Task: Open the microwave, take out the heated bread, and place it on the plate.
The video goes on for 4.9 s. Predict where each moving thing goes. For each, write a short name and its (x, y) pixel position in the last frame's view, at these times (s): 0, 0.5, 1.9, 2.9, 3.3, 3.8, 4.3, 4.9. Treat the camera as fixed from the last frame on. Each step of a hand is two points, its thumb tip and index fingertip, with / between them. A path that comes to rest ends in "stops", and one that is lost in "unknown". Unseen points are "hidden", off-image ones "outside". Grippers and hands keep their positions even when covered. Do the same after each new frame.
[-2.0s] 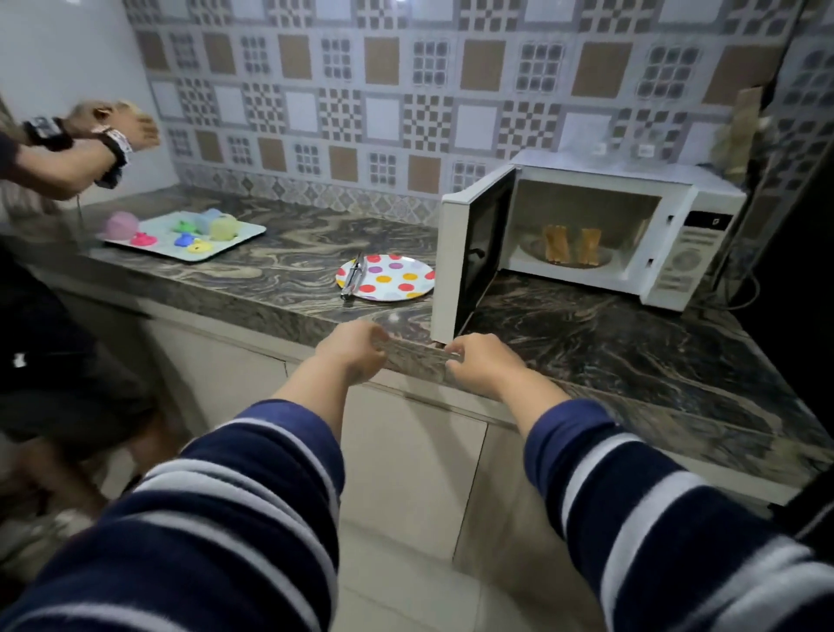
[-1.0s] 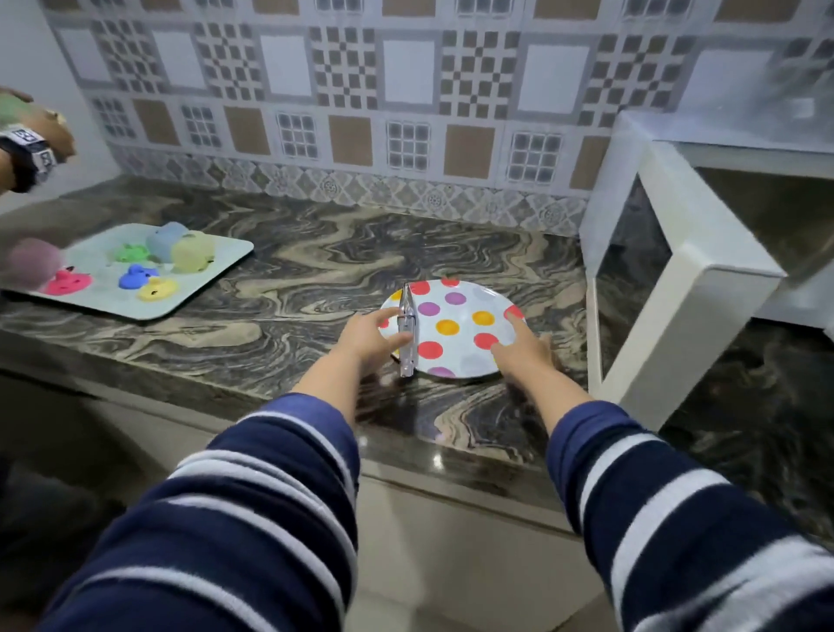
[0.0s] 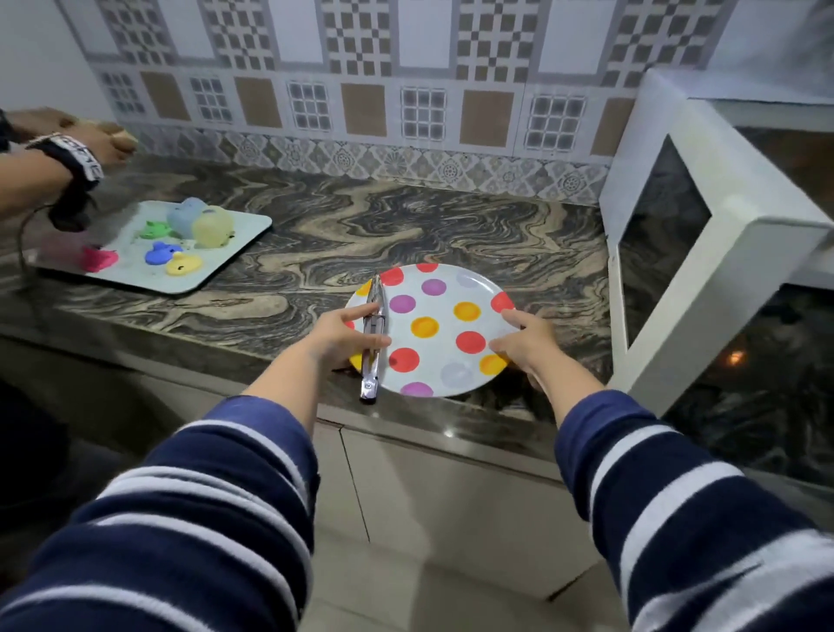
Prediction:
polka dot plate: (431, 328) (413, 517) outside outside outside stops
metal tongs: (374, 339) (324, 526) outside outside (824, 387) outside outside outside
left hand: (393, 341)/(381, 304) (355, 538)/(343, 457) outside outside/(816, 347) (798, 343)/(812, 331) (820, 356)/outside outside/(832, 329) outside
right hand: (490, 346)/(504, 315) (503, 523)/(506, 446) outside outside outside outside outside outside

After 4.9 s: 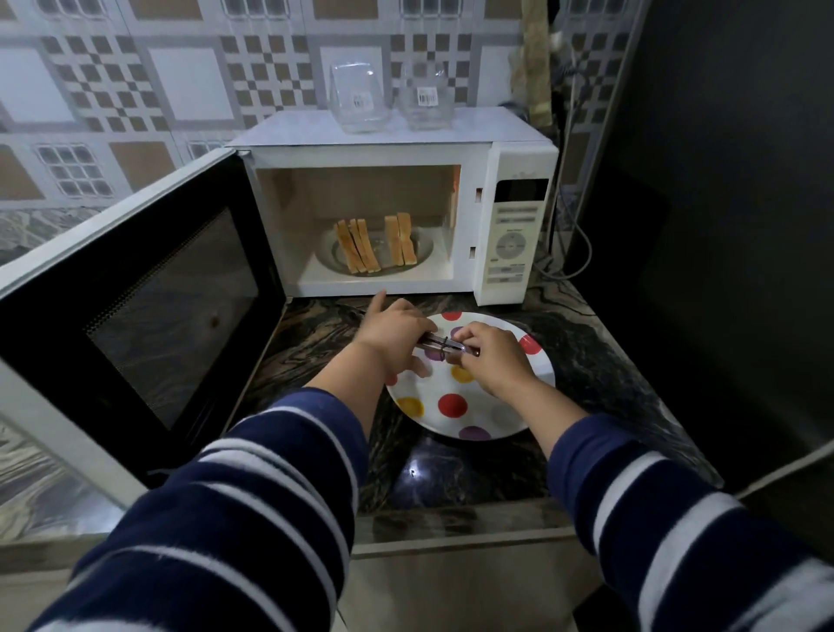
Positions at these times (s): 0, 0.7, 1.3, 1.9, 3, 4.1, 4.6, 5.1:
polka dot plate: (464, 378) (464, 378) (464, 378) (443, 371) (471, 378) stops
metal tongs: (444, 345) (439, 348) (421, 297) (415, 260) (490, 350) (424, 319) (363, 266) (373, 261)
toasted sandwich half: (400, 240) (400, 240) (400, 240) (400, 240) (467, 305) (499, 342) stops
left hand: (431, 368)/(437, 328) (430, 344)/(432, 331) (394, 363)/(376, 367) (398, 374)/(388, 379) (401, 382)/(378, 347) (352, 372)/(330, 345) stops
right hand: (450, 357)/(451, 343) (443, 351)/(450, 346) (430, 320)/(452, 323) (415, 273)/(435, 278) (500, 368)/(519, 364) (429, 335)/(458, 324) (363, 276)/(384, 286) (378, 272)/(394, 281)

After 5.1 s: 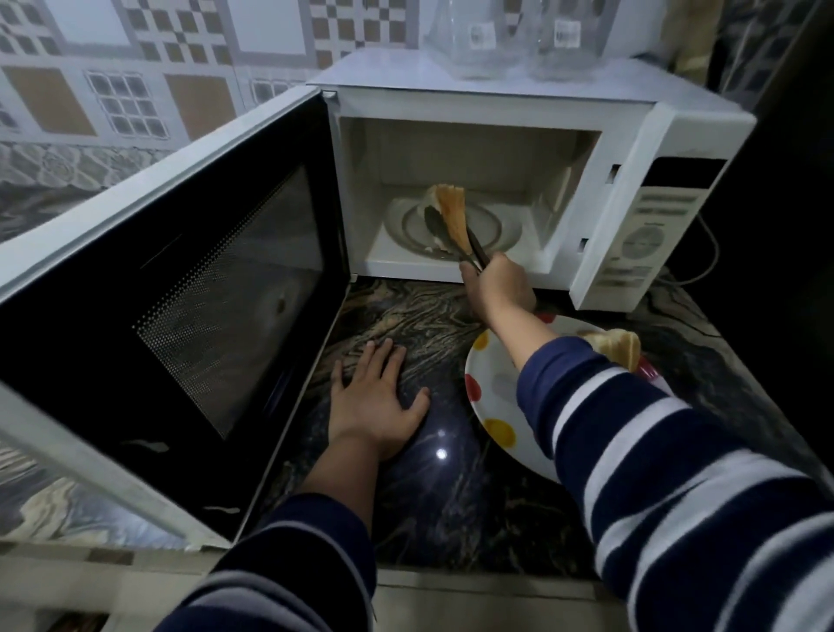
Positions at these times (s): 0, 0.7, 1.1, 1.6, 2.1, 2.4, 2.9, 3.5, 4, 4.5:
metal tongs: (461, 245) (565, 394) (577, 433) (632, 394) (602, 377) (596, 364) (592, 373) (606, 379) (578, 383) (513, 388)
toasted sandwich half: (450, 215) (548, 354) (569, 395) (614, 444) stops
left hand: (425, 383)/(400, 339) (483, 387)/(459, 350) (487, 407)/(457, 368) (567, 409)/(564, 299) (583, 386)/(598, 343) (553, 371)/(553, 330) (579, 390)/(570, 345) (633, 414)/(641, 349) (540, 390)/(562, 344) (483, 445)/(454, 389)
right hand: (468, 259)/(483, 271) (586, 434)/(608, 426) (604, 478)/(624, 468) (679, 459)/(704, 423) (643, 419)/(640, 383) (661, 435)/(683, 377) (642, 408)/(641, 370) (662, 407)/(652, 379) (652, 425)/(646, 406) (550, 440)/(561, 436)

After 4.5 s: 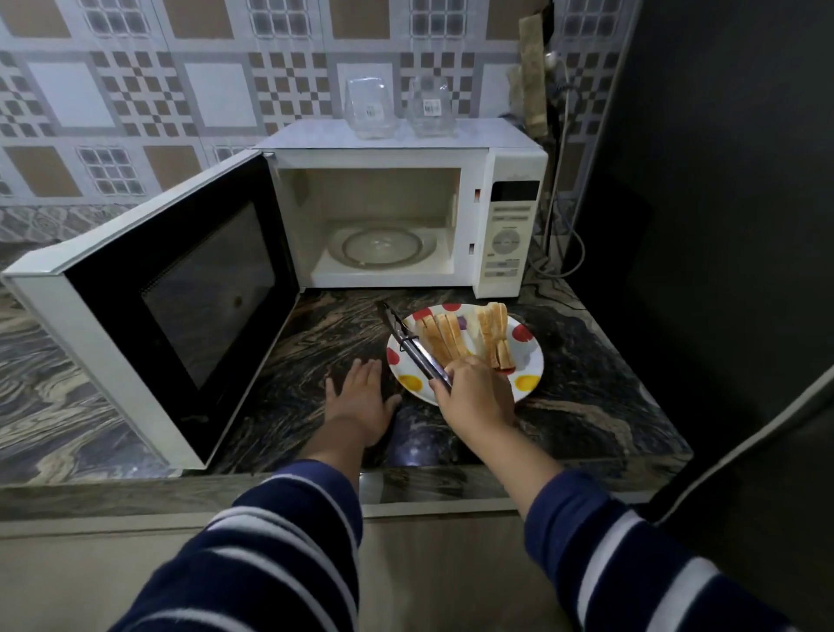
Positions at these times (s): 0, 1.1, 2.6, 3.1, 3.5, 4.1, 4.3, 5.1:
polka dot plate: (465, 352) (465, 359) (333, 568) outside outside (46, 423) (91, 385) (124, 370)
metal tongs: (417, 349) (423, 372) outside outside outside outside outside (35, 389)
toasted sandwich half: (491, 334) (491, 334) (351, 598) outside outside (24, 399) (79, 360) (117, 345)
toasted sandwich half: (442, 337) (442, 337) outside outside outside outside outside (41, 361)
left hand: (395, 390)/(375, 356) (405, 369)/(394, 353) outside/(203, 573) outside outside outside outside (12, 384)/(26, 363)
right hand: (432, 372)/(445, 373) (528, 342)/(529, 319) (415, 610)/(418, 526) outside outside/(20, 616) (93, 425)/(118, 383) (132, 386)/(156, 350) (144, 367)/(170, 339)

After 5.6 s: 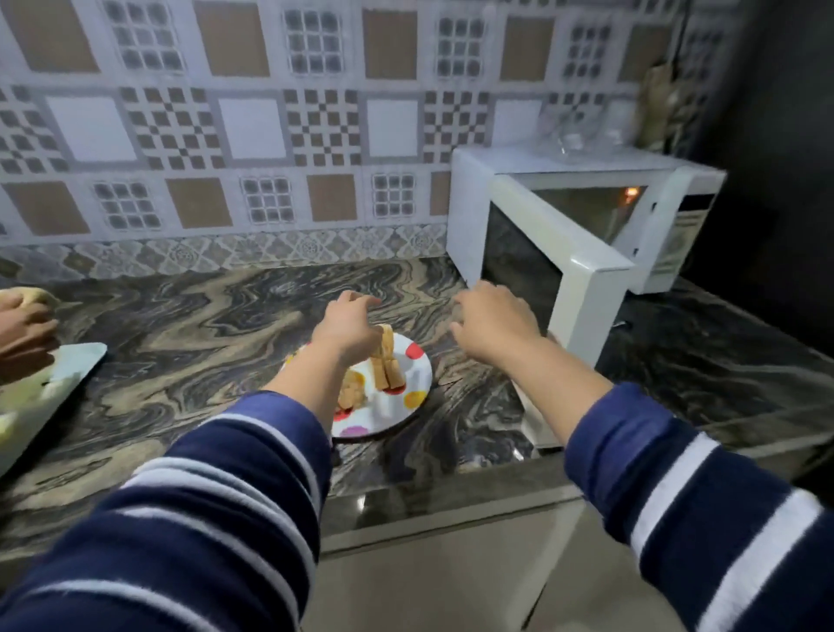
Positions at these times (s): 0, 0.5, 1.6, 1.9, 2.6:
microwave door: (541, 293) (546, 297) (568, 242) (563, 240) (570, 238)
left hand: (377, 325)/(376, 299) (547, 253)/(584, 201) (646, 208)/(633, 166) (640, 212)/(642, 162) (652, 222)/(635, 164)
right hand: (454, 317)/(455, 301) (608, 269)/(594, 230) (708, 199)/(693, 166) (702, 185)/(684, 158) (685, 186)/(687, 173)

